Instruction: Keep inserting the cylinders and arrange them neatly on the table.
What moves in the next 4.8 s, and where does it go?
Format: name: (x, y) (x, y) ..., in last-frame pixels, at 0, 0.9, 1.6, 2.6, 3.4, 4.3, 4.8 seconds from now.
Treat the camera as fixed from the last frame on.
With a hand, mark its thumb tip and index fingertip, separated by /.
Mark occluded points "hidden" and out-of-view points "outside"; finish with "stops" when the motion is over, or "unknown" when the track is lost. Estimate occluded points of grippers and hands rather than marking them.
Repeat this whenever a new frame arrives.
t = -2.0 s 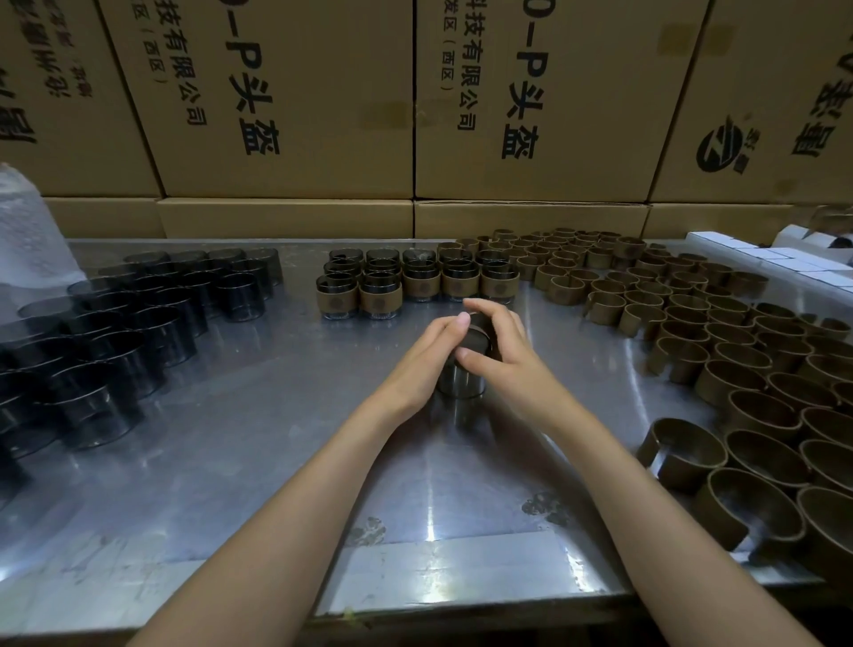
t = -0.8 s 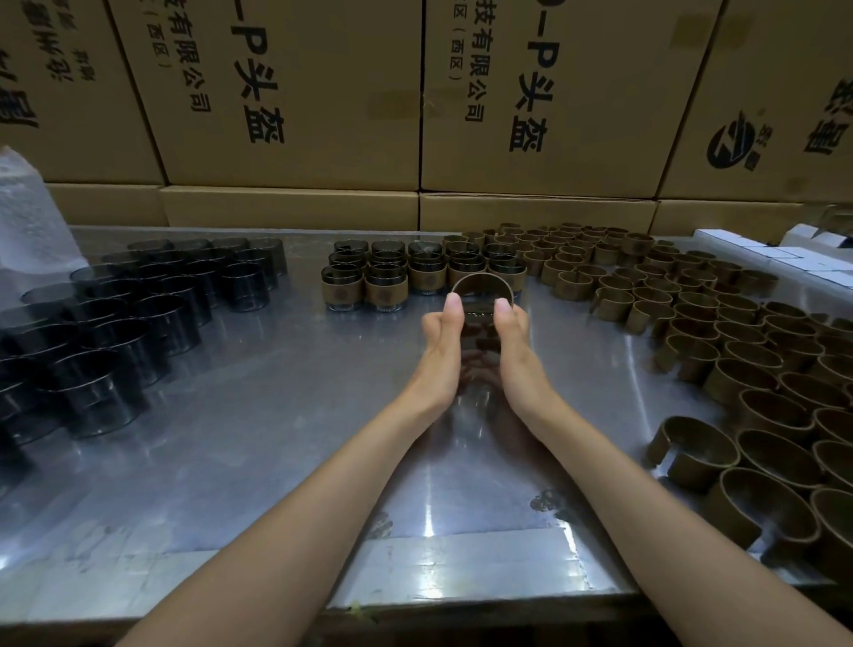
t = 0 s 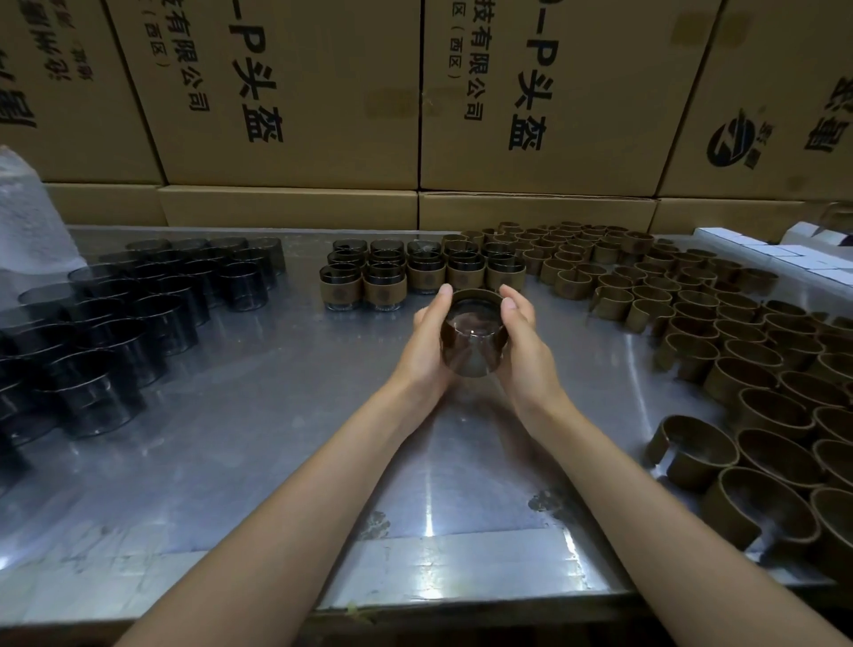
smoky black glass cylinder: (475, 335) (479, 329) (475, 360) (454, 333) (434, 287) stops
brown cylindrical sleeve: (475, 324) (480, 329) (476, 342) (454, 342) (437, 290) (437, 290) (430, 290)
left hand: (446, 291)/(468, 305) (464, 303)/(498, 317) (427, 269)/(468, 339) (469, 333)/(448, 321) (425, 284)/(430, 270) (427, 290)/(430, 272) (426, 283)/(420, 264)
right hand: (500, 300)/(494, 282) (511, 307)/(459, 314) (508, 283)/(474, 335) (497, 309)/(485, 323) (486, 314)/(480, 327) stops

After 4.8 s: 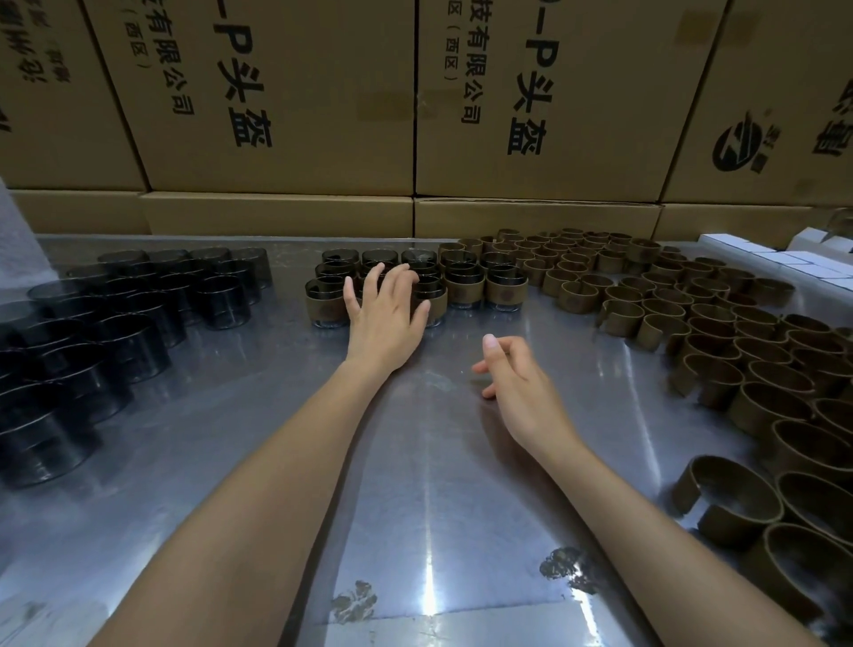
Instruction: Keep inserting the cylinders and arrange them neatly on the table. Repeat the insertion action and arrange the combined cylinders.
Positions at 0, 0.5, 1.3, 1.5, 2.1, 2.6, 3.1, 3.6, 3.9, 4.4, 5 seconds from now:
smoky black glass cylinder: (224, 302) (261, 312) (328, 330) (422, 361) (465, 353) (470, 376) (472, 376) (472, 376) (472, 376) (462, 380) (466, 383)
brown cylindrical sleeve: (726, 500) (726, 500) (726, 500) (726, 500) (726, 500) (726, 500) (726, 500) (604, 407) (561, 394) (485, 348) (475, 346)
left hand: (421, 298)/(414, 277) (257, 304)/(232, 262) (348, 338)/(344, 325) (430, 362)/(432, 361) (431, 354)/(446, 318) (436, 387)/(446, 356) (441, 388)/(447, 362) (440, 389)/(445, 360) (467, 399)/(463, 317) (463, 402)/(471, 339) (454, 393)/(456, 333)
right hand: (489, 334)/(480, 349) (489, 335)/(479, 350) (469, 356)/(476, 349) (433, 391)/(455, 358) (452, 359)/(475, 312) (473, 335)/(498, 307) (553, 410)/(583, 397) (508, 381)/(512, 348) (543, 405)/(563, 365) (453, 362)/(480, 306) (440, 355)/(460, 299)

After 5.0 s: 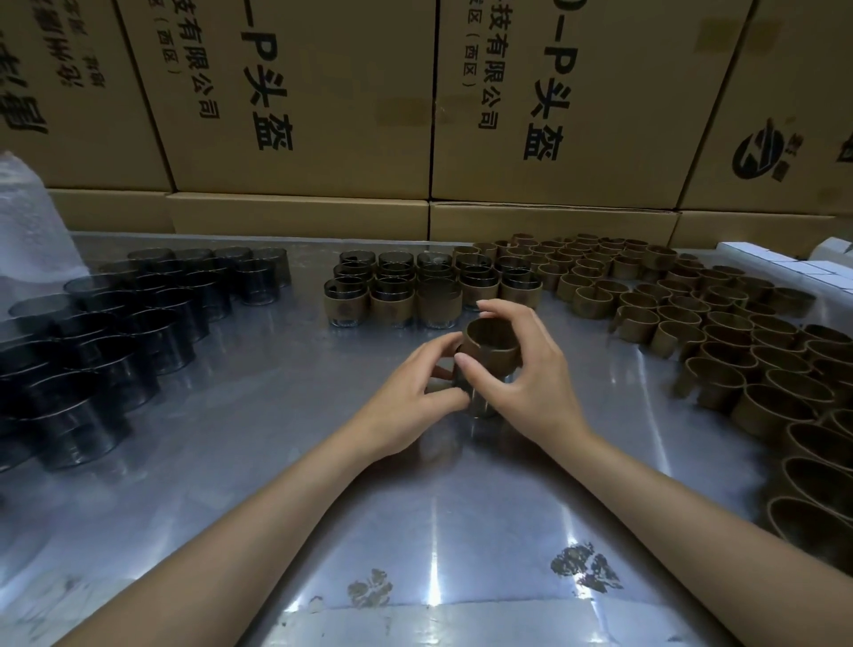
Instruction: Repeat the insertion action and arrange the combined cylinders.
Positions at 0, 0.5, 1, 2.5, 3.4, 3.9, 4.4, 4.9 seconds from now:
smoky black glass cylinder: (480, 384) (480, 377) (475, 367) (474, 359) (470, 389) (466, 388) (473, 410) (476, 411)
brown cylindrical sleeve: (490, 347) (486, 353) (477, 349) (475, 351) (470, 374) (467, 388) (472, 391) (476, 392)
left hand: (469, 393)/(471, 335) (469, 346)/(476, 334) (460, 350)/(467, 335) (450, 339)/(473, 352) (437, 300)/(480, 340) (465, 351)/(449, 382) (454, 320)/(459, 384) (462, 319)/(463, 383)
right hand: (456, 355)/(476, 301) (458, 379)/(471, 311) (490, 341)/(478, 327) (499, 360)/(462, 365) (518, 318)/(456, 357) (483, 341)/(479, 379) (493, 322)/(486, 385) (501, 319)/(487, 386)

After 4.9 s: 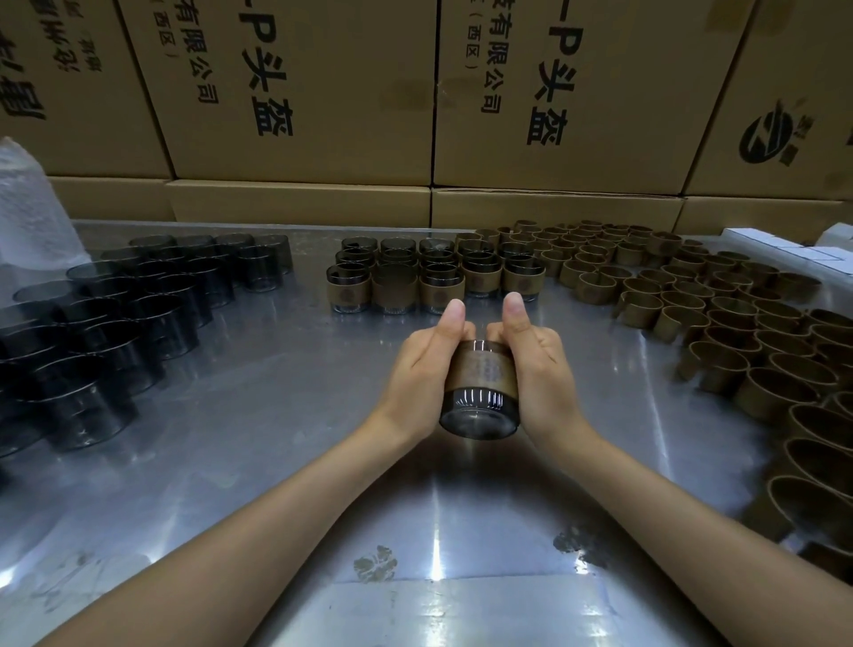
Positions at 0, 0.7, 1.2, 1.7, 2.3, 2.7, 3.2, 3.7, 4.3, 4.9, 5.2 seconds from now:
smoky black glass cylinder: (480, 392) (473, 336) (497, 299) (487, 291) stops
brown cylindrical sleeve: (480, 372) (472, 346) (498, 307) (488, 300) stops
smoky black glass cylinder: (257, 268) (257, 268) (257, 268) (257, 268) (257, 268) (257, 268) (254, 267) (344, 321) (458, 338) (470, 351) (472, 350)
left hand: (466, 301)/(467, 365) (418, 324)/(414, 294) (338, 302)/(314, 275) (331, 301)/(325, 277) (302, 295)/(293, 271) (282, 285)/(281, 266) (282, 301)/(274, 303) (363, 318)/(373, 322) (429, 322)/(454, 306) (419, 340)/(445, 331) (417, 340)/(446, 334)
right hand: (505, 300)/(490, 367) (468, 354)/(484, 335) (492, 303)/(520, 271) (488, 296)/(513, 291) (516, 301)/(511, 324) (507, 305)/(505, 327) (502, 303)/(504, 326) (474, 337)/(491, 351) (443, 353)/(474, 317) (474, 311)/(495, 294) (576, 325)/(607, 313)

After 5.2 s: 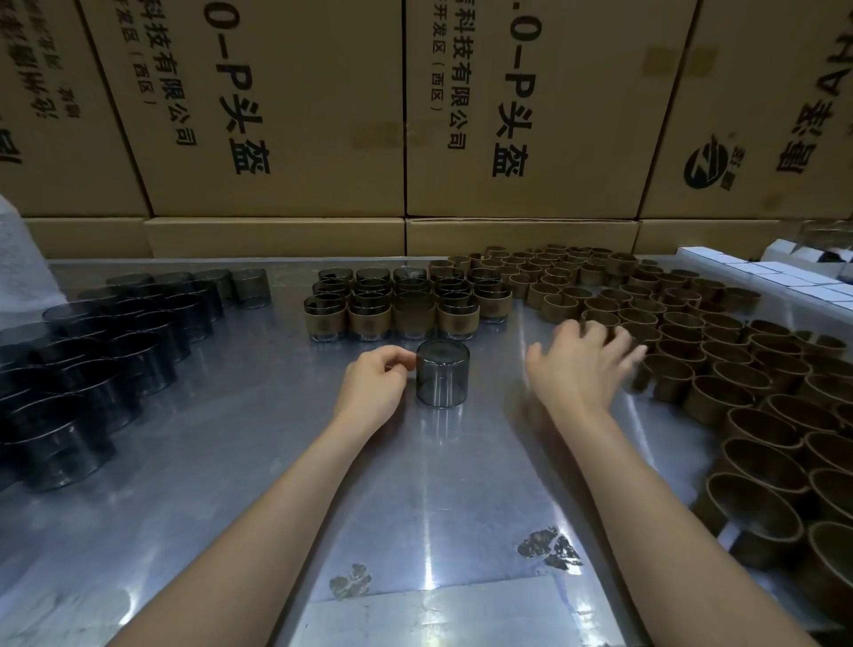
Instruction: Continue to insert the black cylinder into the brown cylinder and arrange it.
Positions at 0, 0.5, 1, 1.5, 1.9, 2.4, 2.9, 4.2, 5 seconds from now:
smoky black glass cylinder: (443, 372) (443, 372) (443, 372) (443, 372) (441, 373) (447, 367) (447, 364) (431, 347) (455, 349)
brown cylindrical sleeve: (662, 378) (607, 366) (597, 363) (494, 321) (449, 344) (449, 341) (445, 334) (431, 336) (452, 350)
left hand: (391, 365)/(418, 359) (393, 366)/(421, 361) (395, 367)/(421, 361) (400, 357)/(417, 357) (446, 335)/(451, 334) (441, 328)/(432, 327) (431, 321)/(430, 324) (412, 314)/(411, 312) (425, 348)/(459, 347)
right hand: (538, 344)/(567, 331) (522, 353)/(547, 339) (550, 368)/(577, 341) (468, 331)/(490, 282) (428, 359)/(440, 302) (457, 336)/(453, 313) (457, 320)/(449, 327) (446, 329)/(426, 339) (488, 370)/(430, 342)

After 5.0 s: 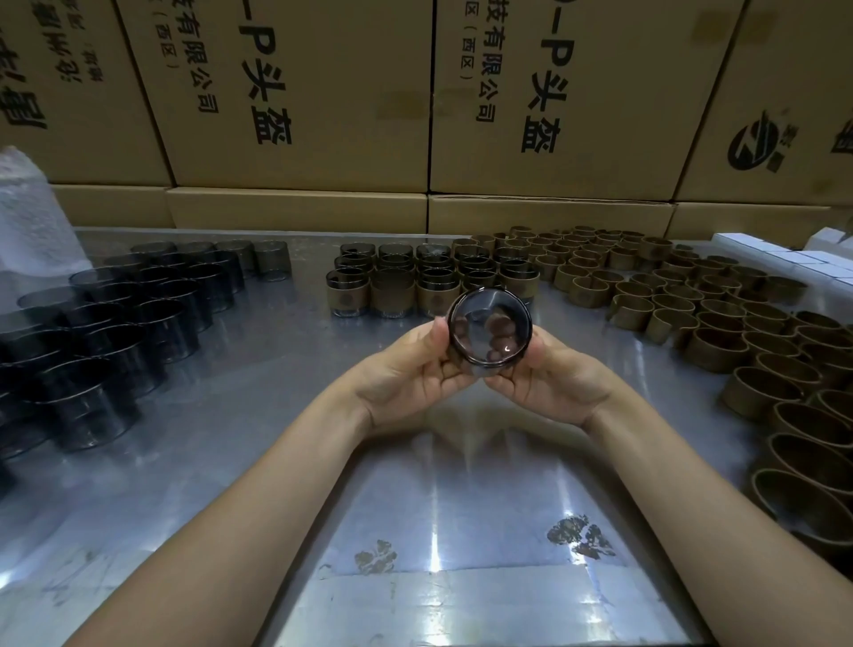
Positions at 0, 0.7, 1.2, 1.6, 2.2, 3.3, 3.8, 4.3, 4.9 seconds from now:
smoky black glass cylinder: (489, 327) (463, 352) (524, 333) (538, 309) (529, 299) stops
brown cylindrical sleeve: (489, 327) (463, 351) (523, 342) (536, 317) (529, 306) stops
smoky black glass cylinder: (88, 402) (88, 402) (88, 402) (88, 402) (88, 402) (88, 402) (172, 387) (356, 356) (439, 370)
left hand: (460, 324)/(489, 326) (447, 288)/(444, 350) (412, 322)/(412, 295) (344, 305)/(323, 283) (358, 306)/(335, 278) (249, 362)/(191, 327) (292, 366)/(241, 335) (408, 369)/(421, 335) (420, 332)/(447, 309)
right hand: (528, 349)/(462, 318) (468, 317)/(463, 336) (502, 328)/(540, 305) (517, 312)/(565, 309) (513, 310)/(559, 305) (518, 357)/(535, 354) (518, 355)/(536, 349) (519, 354)/(536, 346) (414, 397)/(432, 361)

